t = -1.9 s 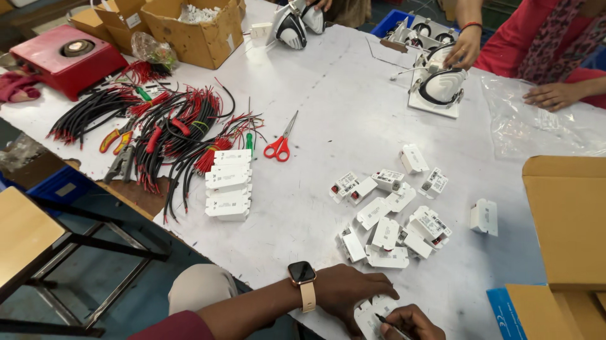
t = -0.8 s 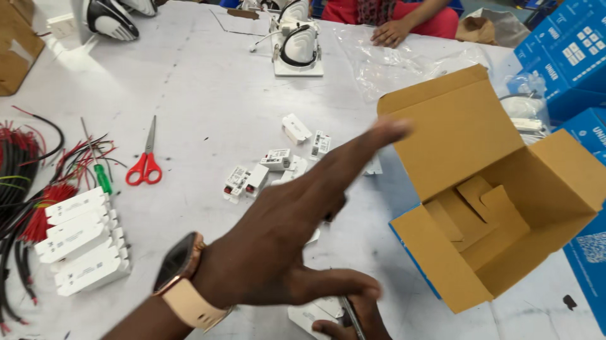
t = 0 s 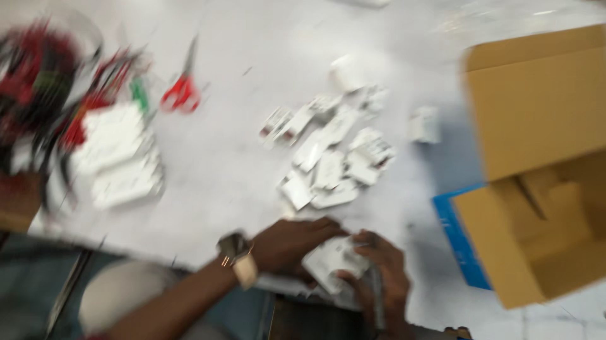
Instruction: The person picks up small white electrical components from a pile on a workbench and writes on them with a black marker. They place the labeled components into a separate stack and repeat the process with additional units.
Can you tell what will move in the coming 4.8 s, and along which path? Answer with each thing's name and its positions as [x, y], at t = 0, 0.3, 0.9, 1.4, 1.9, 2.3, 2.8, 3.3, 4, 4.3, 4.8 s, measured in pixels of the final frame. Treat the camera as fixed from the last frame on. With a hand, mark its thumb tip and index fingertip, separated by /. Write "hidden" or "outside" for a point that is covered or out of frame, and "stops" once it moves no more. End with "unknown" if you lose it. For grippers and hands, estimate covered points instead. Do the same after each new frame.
black marker pen: [376, 293] [386, 285] [387, 285] [381, 289] [380, 286] [381, 285] [385, 282] [386, 281] [397, 265] [393, 265] [391, 266]
white LED driver module: [324, 267] [336, 269] [341, 277] [341, 279] [340, 277] [341, 278] [343, 277] [343, 277] [342, 277] stops
white LED driver module: [347, 255] [353, 250] [360, 256] [359, 257] [359, 256] [359, 255] [360, 254] [359, 254] [356, 256] [354, 258] [352, 258]
left hand: [314, 288]/[345, 228] [318, 284]/[352, 233] [322, 295]/[354, 238] [320, 294]/[354, 239] [320, 295]/[353, 239] [319, 291]/[353, 239] [320, 291]/[354, 239] [321, 293]/[353, 239] stops
right hand: [343, 275]/[356, 253] [357, 264]/[359, 254] [355, 270]/[354, 269] [349, 274]/[352, 277] [348, 271]/[351, 276] [349, 269]/[353, 277] [352, 266]/[356, 273] [355, 263]/[358, 272] [371, 252]/[371, 261] [365, 253]/[366, 261] [363, 252]/[364, 260]

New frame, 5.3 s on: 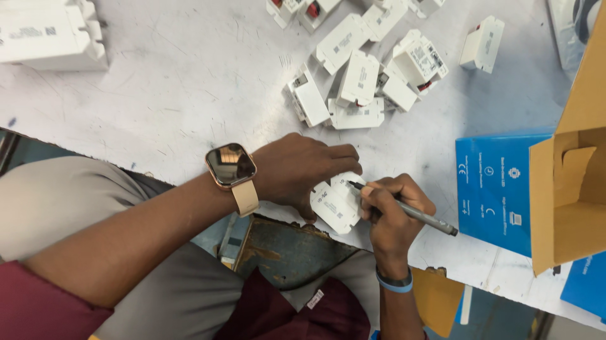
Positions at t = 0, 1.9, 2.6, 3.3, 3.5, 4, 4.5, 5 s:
black marker pen: [403, 208] hidden [409, 209] [405, 201] [405, 201] [407, 200] [405, 200] [437, 221]
white LED driver module: [332, 208] [325, 171] [330, 206] [332, 208] stops
white LED driver module: [351, 190] [343, 160] [348, 190] [349, 191] [349, 191] [349, 190] [350, 190] [358, 189]
left hand: [307, 222]/[353, 173] [313, 193]/[360, 152] [307, 219]/[356, 169] [306, 219]/[355, 169] [306, 217]/[355, 169] [307, 218]/[357, 169] [305, 217]/[357, 169] [312, 215]/[355, 171]
right hand: [374, 189]/[372, 199] [340, 145]/[346, 142] [378, 190]/[375, 190] [376, 181]/[374, 189] [378, 180]/[376, 190] [379, 180]/[379, 195] [376, 182]/[374, 190] [413, 193]/[419, 199]

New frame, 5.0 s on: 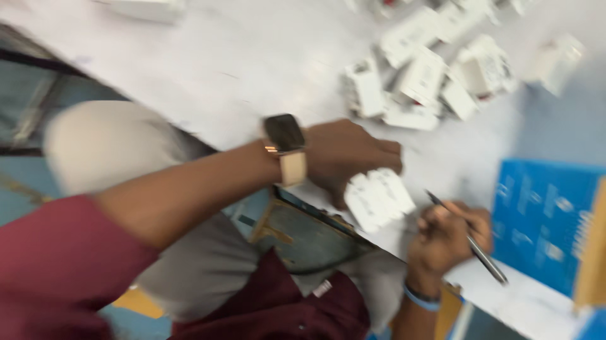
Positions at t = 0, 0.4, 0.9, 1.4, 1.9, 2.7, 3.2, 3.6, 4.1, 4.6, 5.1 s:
black marker pen: [467, 238] [445, 192] [441, 193] [449, 207] [435, 202] [442, 236] [425, 229] [443, 214] [445, 214] [419, 198] [439, 213]
white LED driver module: [365, 203] [226, 68] outside outside outside stops
white LED driver module: [392, 192] [252, 3] outside outside outside outside outside outside outside hidden hidden
white LED driver module: [365, 88] [365, 88] [365, 88] [365, 88] [349, 93] [352, 110] [374, 170] [385, 156] [374, 189] [375, 197] [380, 207]
white LED driver module: [421, 76] [421, 76] [421, 76] [421, 76] [421, 76] [429, 188] [407, 198] [410, 194] [411, 179] [400, 176] [400, 185]
left hand: [339, 208]/[391, 174] [232, 93]/outside [134, 26]/outside outside [329, 101]/[344, 76] [380, 107]/[364, 48] [369, 142]/[340, 155] [379, 161]/[355, 137] [359, 183]/[341, 173] [364, 200]/[343, 181] [355, 216]/[378, 154]
right hand: [446, 206]/[452, 213] [434, 183]/[438, 179] [427, 177]/[434, 176] [429, 181]/[431, 181] [424, 169]/[417, 166] [407, 185]/[436, 200] [403, 188]/[422, 202] [420, 173]/[437, 189] [422, 170]/[431, 187] [371, 170]/[409, 179] [421, 169]/[430, 185]

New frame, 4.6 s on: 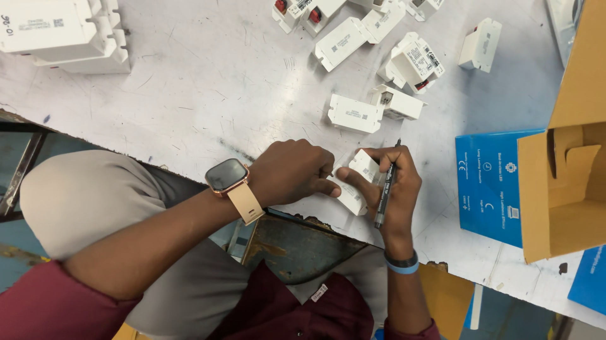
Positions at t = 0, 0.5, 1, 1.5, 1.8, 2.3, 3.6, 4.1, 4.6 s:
black marker pen: [387, 185] [407, 196] [383, 227] [390, 233] [394, 226] [392, 228] [397, 223] stops
white LED driver module: [347, 193] [353, 200] [347, 205] stops
white LED driver module: [365, 168] [367, 177] [364, 186] stops
left hand: [339, 197]/[317, 184] [333, 213]/[343, 153] [333, 213]/[371, 158] [326, 220]/[368, 170] stops
right hand: [340, 168]/[375, 170] [384, 159]/[395, 171] [335, 223]/[373, 201] [356, 208]/[361, 198] [356, 209]/[360, 201] [356, 206]/[360, 210] [362, 200]/[367, 209] stops

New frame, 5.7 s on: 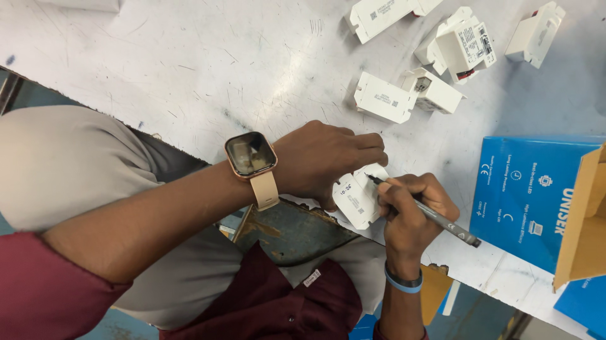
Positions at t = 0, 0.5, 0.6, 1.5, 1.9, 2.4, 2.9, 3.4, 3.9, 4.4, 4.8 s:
black marker pen: [423, 211] [423, 210] [422, 207] [424, 210] [421, 207] [423, 207] [464, 225] [424, 159] [413, 150] [408, 148] [407, 151]
white LED driver module: [353, 201] [352, 202] [353, 201] [351, 201] [350, 201] [351, 200] [356, 201] outside outside outside outside
white LED driver module: [375, 181] [373, 181] [373, 181] [371, 184] [370, 184] [372, 182] [379, 184] outside outside outside outside
left hand: [330, 210]/[379, 163] [329, 211]/[380, 164] [329, 210]/[377, 164] [332, 211]/[380, 165] [328, 213]/[380, 163] [328, 211]/[377, 164] [336, 212]/[385, 162] outside outside outside outside
right hand: [392, 183]/[393, 192] [391, 180]/[393, 193] [391, 181]/[392, 191] [397, 179]/[395, 189] [394, 177]/[391, 187] [394, 179]/[393, 191] [443, 192]/[439, 198] [414, 149]/[419, 150] [406, 139]/[412, 142] [402, 137]/[408, 141] [399, 139]/[405, 141]

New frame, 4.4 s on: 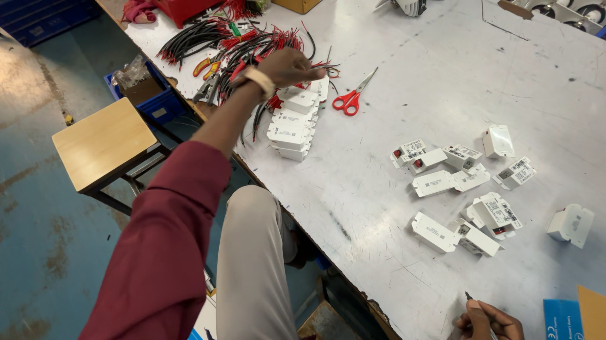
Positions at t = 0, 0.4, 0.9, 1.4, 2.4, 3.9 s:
black marker pen: [481, 316] [478, 317] [483, 322] [483, 322] outside [455, 331]
white LED driver module: [319, 88] [315, 89] [311, 90] [303, 88] stops
white LED driver module: [408, 152] [408, 152] [408, 152] [408, 152] [394, 163] [435, 300]
white LED driver module: [428, 161] [428, 161] [428, 161] [428, 161] [428, 161] [400, 174]
left hand: [324, 85]/[307, 80] [321, 88]/[312, 71] [325, 74]/[303, 81] [286, 96]/[301, 75] [396, 181]/[389, 168] [392, 187]/[396, 167]
right hand: [473, 301]/[480, 309] [468, 301]/[476, 306] [469, 302]/[475, 309] [472, 303]/[479, 309] [471, 310]/[474, 311] [428, 292]/[455, 307]

